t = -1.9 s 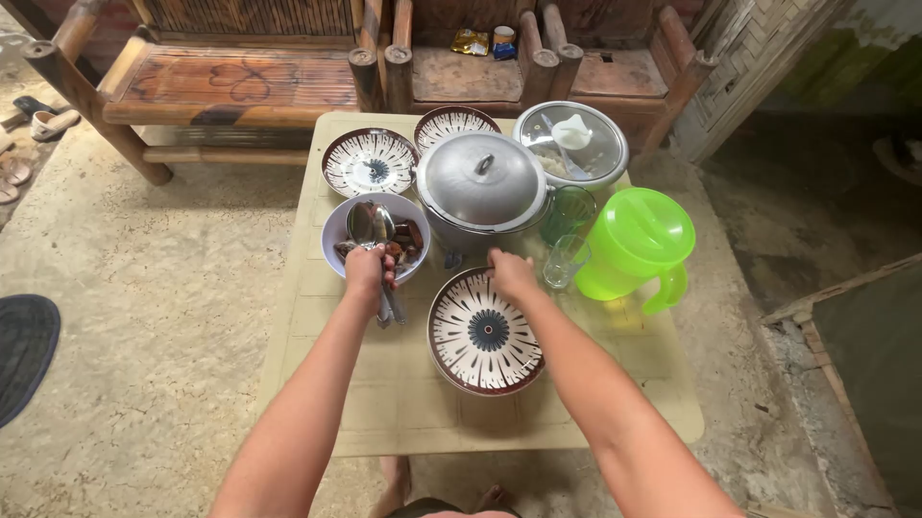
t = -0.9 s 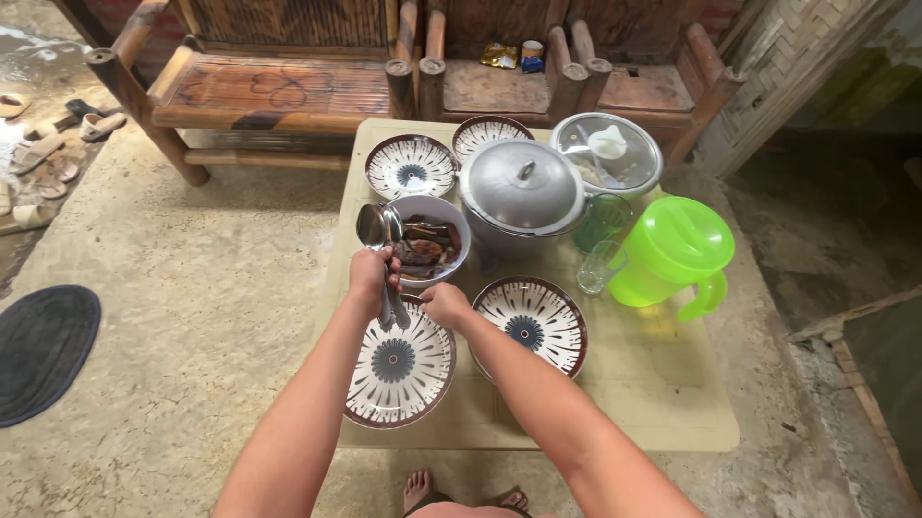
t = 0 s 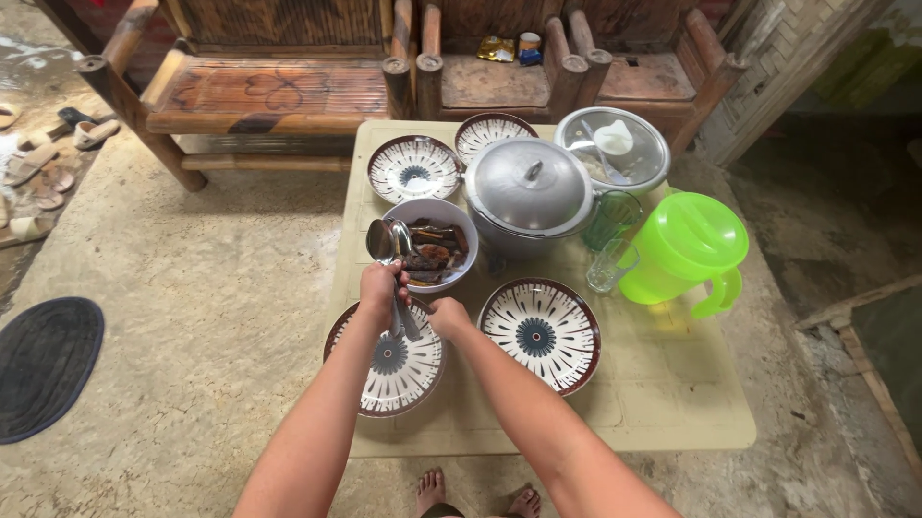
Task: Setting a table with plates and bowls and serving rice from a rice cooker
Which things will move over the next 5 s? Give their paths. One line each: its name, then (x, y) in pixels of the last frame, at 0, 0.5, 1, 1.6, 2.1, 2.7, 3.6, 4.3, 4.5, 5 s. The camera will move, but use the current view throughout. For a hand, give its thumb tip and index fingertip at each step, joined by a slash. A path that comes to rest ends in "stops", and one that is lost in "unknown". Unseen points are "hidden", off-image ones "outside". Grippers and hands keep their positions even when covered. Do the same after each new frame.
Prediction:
bunch of metal spoons: (393, 268) (431, 263) (465, 263) (475, 262) (498, 263) (528, 274) (544, 284) (529, 275) (512, 276) (494, 277)
patterned plate with brown rim: (536, 337) (532, 338) (530, 337) (527, 334) (598, 350) (636, 382) (636, 372) (661, 368) stops
left hand: (399, 261)/(405, 264) (441, 257)/(446, 263) (475, 260)/(480, 265) (482, 260)/(486, 266) (506, 261)/(510, 266) (535, 272)/(538, 277) (551, 283)/(554, 286) (537, 275)/(540, 279) (519, 276)/(522, 282) (502, 275)/(506, 282)
right hand: (424, 318)/(427, 311) (504, 287)/(501, 281) (556, 298)/(559, 286) (557, 292)/(561, 288) (596, 303)/(600, 299) (652, 328)/(650, 322) (670, 335)/(673, 341) (556, 320)/(570, 316) (552, 326)/(569, 308) (572, 327)/(564, 315)

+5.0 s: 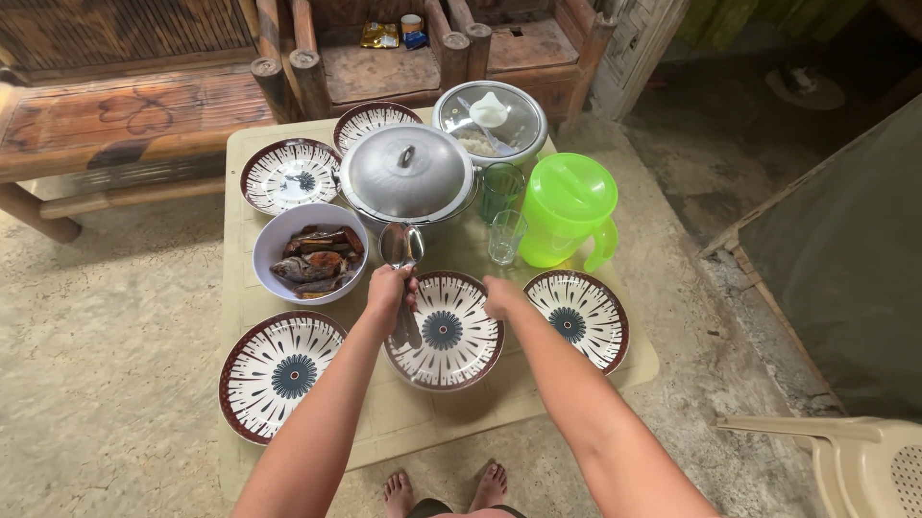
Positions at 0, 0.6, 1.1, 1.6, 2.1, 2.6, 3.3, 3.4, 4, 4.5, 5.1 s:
bunch of metal spoons: (402, 270) (420, 265) (432, 263) (426, 267) (420, 270) (420, 264) (422, 263) (429, 259) (433, 244) stops
patterned plate with brown rim: (442, 331) (425, 351) stops
clear drinking glass: (504, 237) (504, 237) (502, 236) (501, 231) (501, 232) (455, 253) (454, 263) stops
green drinking glass: (500, 190) (500, 190) (500, 190) (500, 190) (500, 190) (500, 190) (500, 190) (501, 195) (498, 185) (493, 192) (491, 257)
left hand: (409, 267)/(414, 273) (426, 262)/(431, 267) (439, 261)/(443, 265) (433, 266)/(437, 271) (427, 267)/(430, 272) (426, 261)/(430, 266) (428, 261)/(432, 265) (433, 257)/(436, 262) (438, 241)/(442, 246) stops
right hand: (493, 302)/(485, 292) (464, 275)/(473, 275) (502, 255)/(524, 233) (482, 248)/(520, 235) (477, 246)/(519, 216) (437, 270)/(456, 229) (483, 225)/(503, 221) (485, 226)/(512, 211) (484, 206)/(514, 167) (479, 216)/(504, 163) (478, 272)/(490, 205)

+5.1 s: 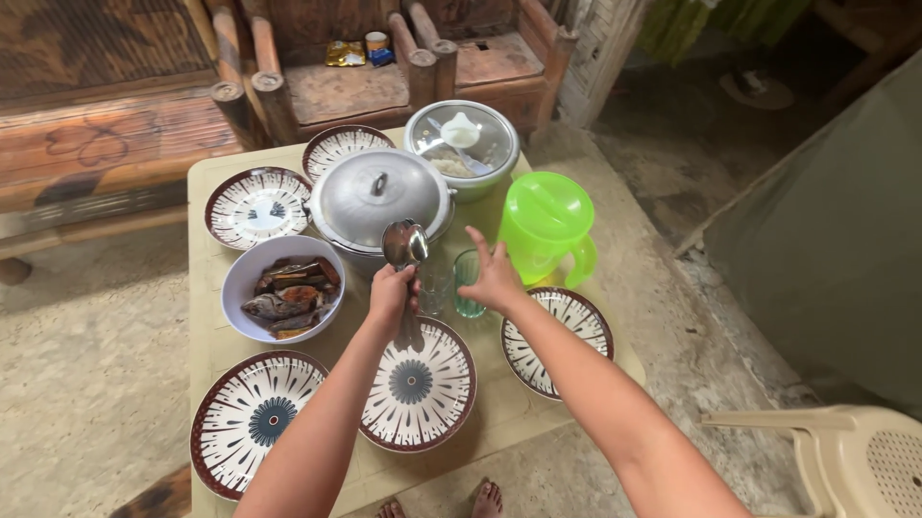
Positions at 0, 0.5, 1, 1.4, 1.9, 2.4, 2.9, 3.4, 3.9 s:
bunch of metal spoons: (405, 269) (413, 270) (420, 264) (419, 265) (417, 263) (415, 265) (402, 269) (392, 283) (394, 293)
green drinking glass: (471, 283) (463, 304) stops
lime green plastic pitcher: (545, 227) (545, 227) (539, 227) (533, 226) (508, 226) (488, 229) (491, 227) stops
left hand: (412, 266)/(416, 271) (418, 268)/(422, 272) (427, 262)/(431, 267) (427, 264)/(431, 269) (424, 261)/(429, 267) (423, 261)/(428, 267) (409, 266)/(413, 271) (399, 281)/(404, 286) (400, 291)/(405, 296)
right hand: (459, 295)/(467, 227) (443, 319)/(455, 260) (568, 205)/(593, 198) (538, 211)/(581, 200) (510, 215)/(557, 205) (493, 220)/(537, 213) (504, 226)/(544, 208) (445, 337)/(466, 349) (453, 342)/(468, 341)

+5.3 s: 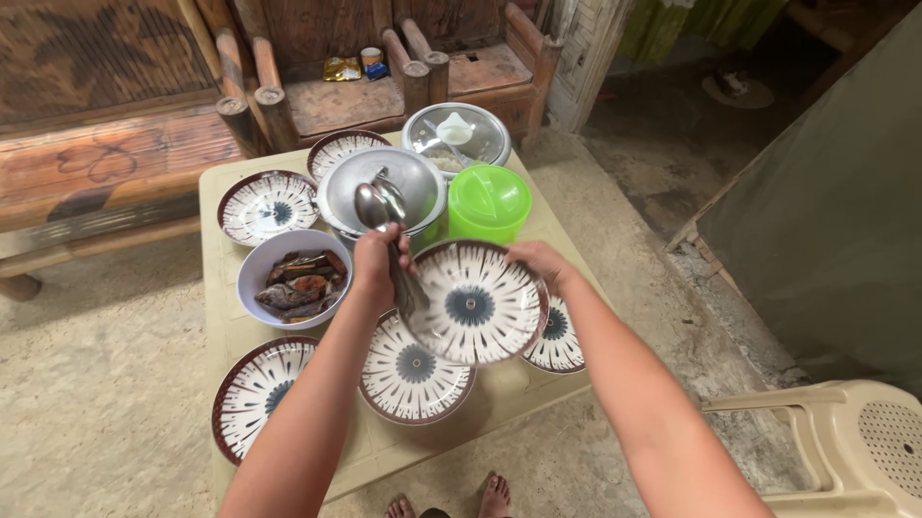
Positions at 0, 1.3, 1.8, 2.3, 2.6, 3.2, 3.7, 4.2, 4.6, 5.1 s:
bunch of metal spoons: (389, 237) (426, 204) (433, 208) (436, 207) (435, 202) (435, 199) (408, 225) (387, 285) (386, 291) (381, 294)
patterned plate with brown rim: (470, 304) (546, 187) (542, 221) (535, 226) (532, 225) (532, 214) stops
left hand: (396, 225)/(402, 227) (434, 201)/(441, 205) (440, 205)/(445, 208) (442, 205)/(446, 207) (441, 199)/(445, 202) (439, 195)/(445, 198) (414, 219)/(420, 224) (394, 279)/(396, 287) (393, 285)/(399, 293) (388, 289)/(394, 295)
right hand: (500, 264)/(494, 254) (579, 220)/(589, 226) (564, 244)/(581, 238) (555, 253)/(573, 248) (550, 259)/(560, 251) (549, 203)/(564, 196) (445, 210)/(437, 207) (396, 285)/(395, 289) (412, 296)/(407, 301) (471, 330)/(476, 334)

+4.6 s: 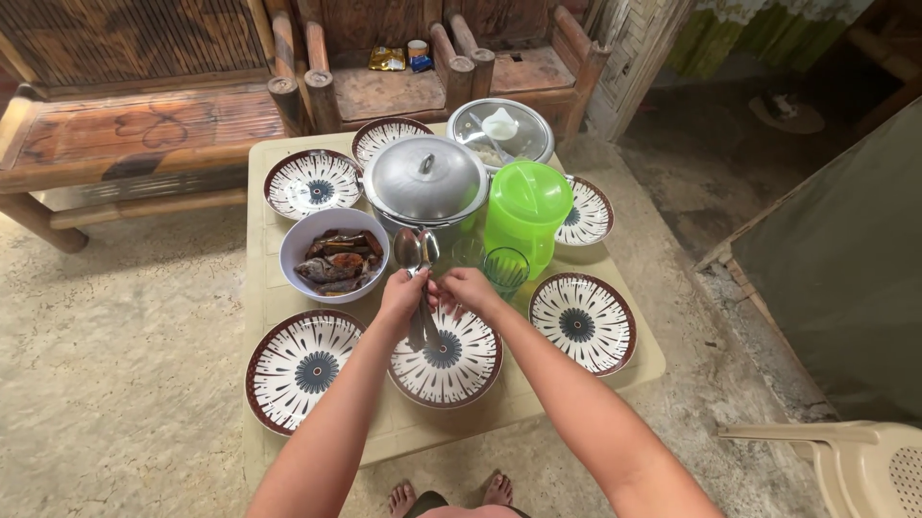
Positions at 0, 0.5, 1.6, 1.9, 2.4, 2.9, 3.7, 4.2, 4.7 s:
bunch of metal spoons: (418, 273) (413, 276) (416, 267) (409, 250) (399, 193) (408, 181) (417, 162) (421, 140) (421, 126)
patterned plate with brown rim: (442, 350) (444, 351) (448, 342) (464, 330) (496, 219) (494, 174) (493, 150) (491, 128) (489, 114)
rice cooker with glass lid: (500, 137) (500, 137) (500, 137) (500, 137) (500, 137) (500, 137) (500, 137) (499, 179) (499, 171)
left hand: (426, 269)/(430, 277) (421, 272)/(426, 278) (424, 262)/(427, 268) (416, 246)/(418, 253) (418, 179)/(412, 199) (436, 170)/(418, 187) (434, 152)/(432, 167) (434, 131)/(432, 145) (436, 117)/(433, 130)
right hand: (442, 281)/(436, 285) (494, 322)/(498, 327) (490, 323)/(488, 315) (511, 308)/(504, 297) (548, 221)/(543, 203) (543, 183)/(542, 172) (548, 137)/(543, 150) (540, 165)/(547, 177) (540, 148)/(543, 175)

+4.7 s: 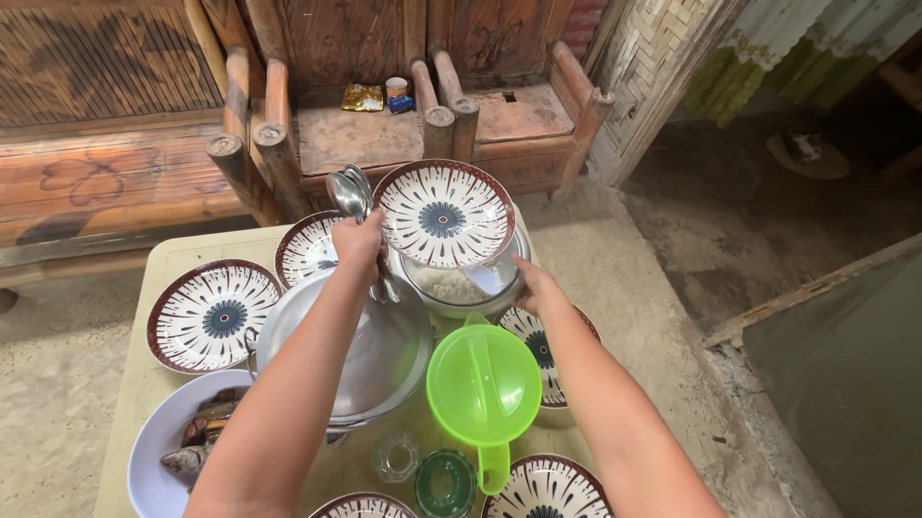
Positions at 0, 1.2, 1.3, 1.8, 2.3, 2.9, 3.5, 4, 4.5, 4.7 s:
bunch of metal spoons: (360, 223) (358, 210) (363, 205) (382, 214) (404, 230) (404, 247) (408, 208) (357, 222) (314, 230) (308, 248)
patterned plate with brown rim: (442, 216) (434, 202) (437, 203) (448, 226) (457, 260) (456, 274) (462, 266) (462, 266) hidden hidden
rice cooker with glass lid: (461, 269) (540, 228) (553, 222) (577, 212) (573, 205) (553, 204) (530, 205) (504, 191) (444, 232) (447, 242)
left hand: (379, 212)/(376, 227) (376, 200)/(368, 211) (381, 199)/(372, 209) (399, 214)/(393, 221) (418, 236)/(410, 242) (411, 265)/(403, 267) (430, 207)/(412, 215) (381, 208)/(373, 227) (361, 212)/(349, 233) (353, 232)/(341, 253)
right hand: (510, 249)/(516, 271) (596, 221)/(590, 249) (611, 219)/(605, 247) (636, 207)/(630, 236) (631, 205)/(624, 228) (613, 200)/(608, 228) (593, 200)/(587, 231) (577, 188)/(573, 211) (529, 228)/(527, 240) (538, 233)/(532, 240)

